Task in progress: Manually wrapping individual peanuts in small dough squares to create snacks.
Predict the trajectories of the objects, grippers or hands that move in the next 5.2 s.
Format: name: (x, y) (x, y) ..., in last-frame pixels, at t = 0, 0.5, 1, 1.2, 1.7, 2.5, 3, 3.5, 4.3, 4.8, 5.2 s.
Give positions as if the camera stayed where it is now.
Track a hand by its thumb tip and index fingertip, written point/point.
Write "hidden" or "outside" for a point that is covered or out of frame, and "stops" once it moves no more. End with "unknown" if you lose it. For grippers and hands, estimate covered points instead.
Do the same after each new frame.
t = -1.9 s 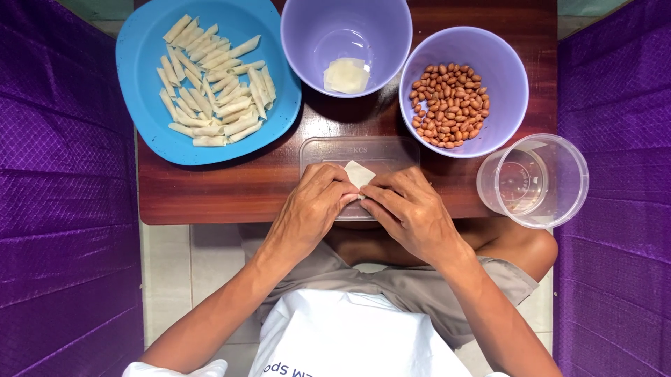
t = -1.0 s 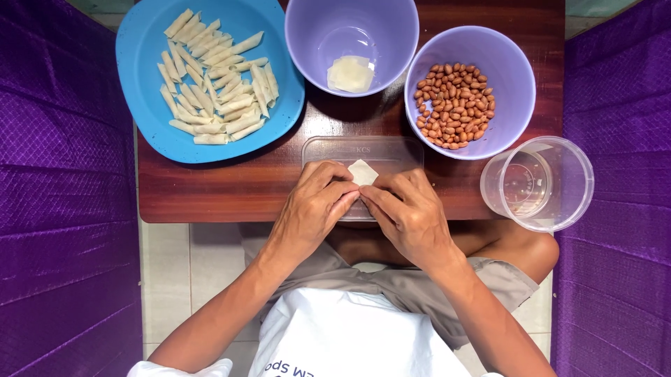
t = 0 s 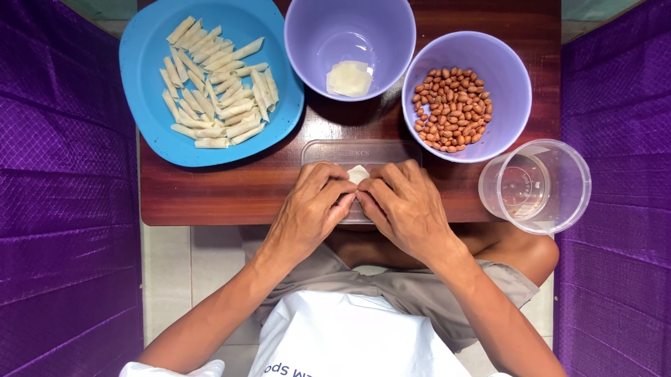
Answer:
small white dough square: (358, 175) (360, 175) (360, 174) (360, 174) (359, 176) (374, 191) (371, 190) (362, 195) (373, 193) (394, 196) (479, 204)
left hand: (352, 196)/(353, 190) (354, 192)/(352, 189) (354, 190)/(354, 187) (354, 190)/(354, 185) (355, 188)/(353, 185) (359, 193)/(369, 181) (368, 195)/(371, 184) (371, 203)/(360, 197) (376, 195)/(380, 195) (399, 196)/(403, 203) (482, 209)/(481, 213)
right hand: (361, 191)/(362, 188) (363, 192)/(361, 191) (363, 190)/(362, 188) (364, 186)/(362, 184) (364, 188)/(361, 185) (380, 192)/(368, 210) (378, 189)/(367, 207) (372, 199)/(364, 194) (381, 192)/(380, 189) (421, 200)/(413, 202) (577, 207)/(540, 197)

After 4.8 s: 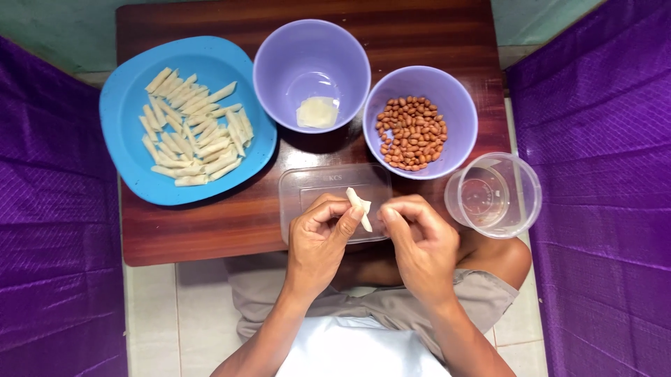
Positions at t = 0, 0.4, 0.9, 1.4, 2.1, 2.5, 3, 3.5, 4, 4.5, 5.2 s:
small white dough square: (360, 208) (438, 208) (447, 208) (449, 210) (446, 208) (443, 207) (451, 218) (452, 221) (449, 218) (447, 217) (439, 227)
left hand: (364, 208)/(369, 215) (441, 212)/(442, 217) (450, 209)/(450, 217) (454, 212)/(453, 223) (450, 210)/(450, 220) (447, 209)/(447, 219) (456, 222)/(456, 227) (452, 226)/(453, 227) (451, 224)/(452, 221) (450, 222)/(450, 218) (450, 237)/(440, 229)
right hand: (385, 210)/(379, 212) (519, 201)/(493, 197) (554, 248)/(474, 217) (501, 251)/(462, 206) (485, 249)/(460, 206) (474, 244)/(456, 206) (459, 222)/(463, 210) (460, 224)/(460, 212) (463, 219)/(458, 221) (467, 228)/(455, 214) (450, 244)/(446, 230)

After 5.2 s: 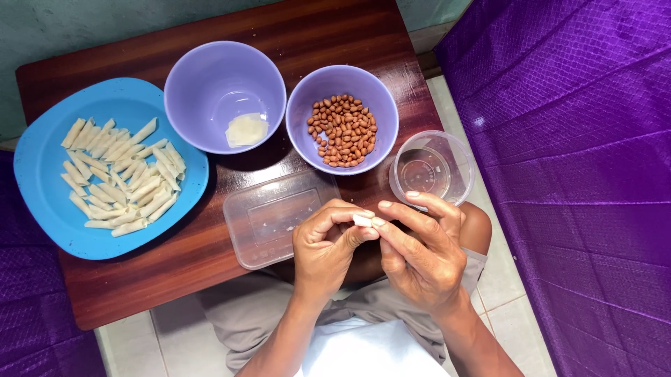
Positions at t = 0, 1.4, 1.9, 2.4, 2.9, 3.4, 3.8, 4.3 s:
small white dough square: (366, 221) (355, 252) (354, 241) (351, 241) (329, 234) (208, 248) (121, 255) hidden
left hand: (379, 228)/(371, 223) (365, 255)/(346, 246) (357, 249)/(355, 240) (353, 248)/(352, 242) (339, 244)/(337, 232) (221, 254)/(218, 253) (82, 268)/(119, 263) (24, 245)/(63, 234)
right hand: (376, 235)/(369, 223) (368, 266)/(364, 255) (362, 256)/(367, 245) (360, 251)/(367, 237) (347, 231)/(347, 218) (217, 261)/(210, 245) (122, 266)/(114, 225) (72, 215)/(56, 192)

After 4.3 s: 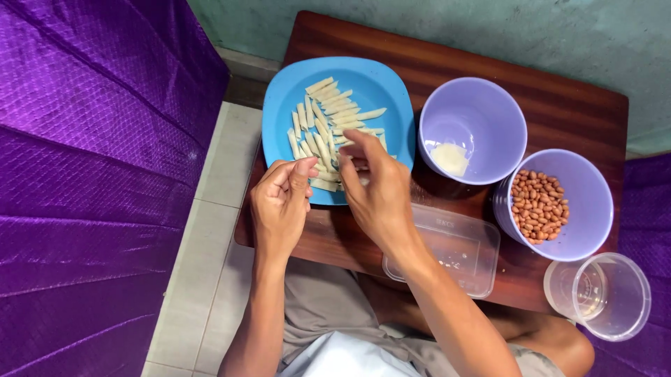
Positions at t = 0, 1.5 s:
left hand: (304, 161)/(319, 165) (455, 157)/(454, 153)
right hand: (342, 157)/(343, 132) (499, 221)/(534, 180)

